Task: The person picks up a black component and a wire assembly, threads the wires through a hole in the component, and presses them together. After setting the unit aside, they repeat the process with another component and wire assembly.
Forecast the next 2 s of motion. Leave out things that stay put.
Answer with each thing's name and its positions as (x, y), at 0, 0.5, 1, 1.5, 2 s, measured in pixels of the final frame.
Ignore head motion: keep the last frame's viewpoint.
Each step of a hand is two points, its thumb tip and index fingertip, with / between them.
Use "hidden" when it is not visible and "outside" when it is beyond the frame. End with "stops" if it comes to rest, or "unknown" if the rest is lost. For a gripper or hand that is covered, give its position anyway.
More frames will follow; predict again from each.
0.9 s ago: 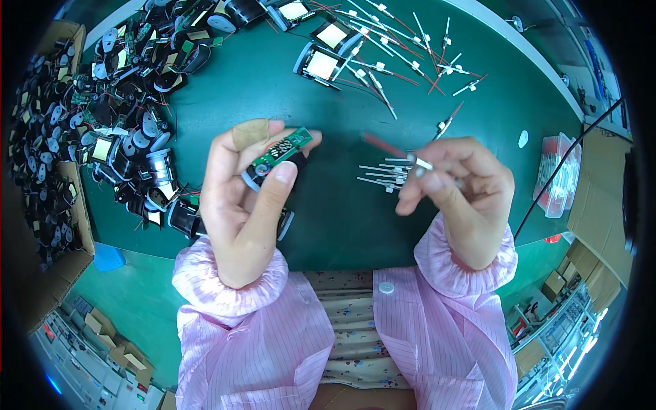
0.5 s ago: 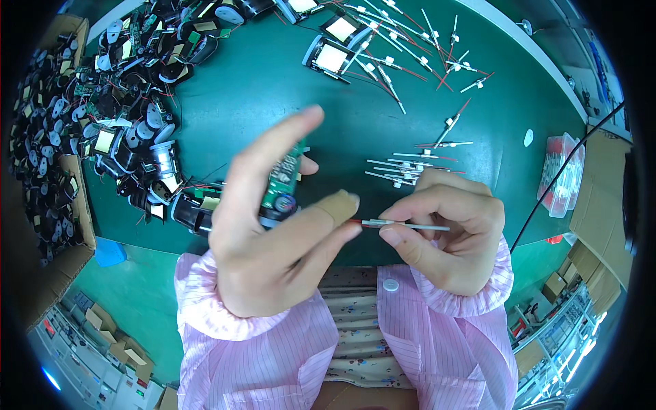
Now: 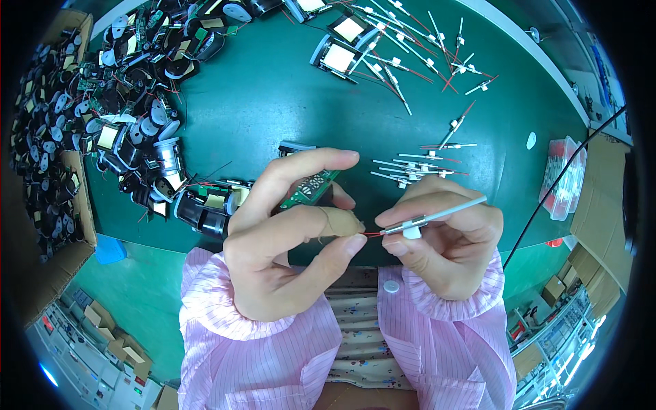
black component with green circuit board and gray end cap: (305, 195) (316, 206) (314, 203) (342, 211) (355, 235)
white tube assembly with red wires: (412, 224) (444, 192) (437, 170) (469, 184) (452, 252)
left hand: (353, 241)/(349, 230) (342, 224)/(316, 157) (307, 212)/(322, 178) (366, 226)/(358, 167) (357, 237)/(368, 175)
right hand: (381, 249)/(380, 220) (408, 217)/(407, 196) (436, 182)/(409, 186) (450, 190)/(428, 186) (401, 243)/(414, 237)

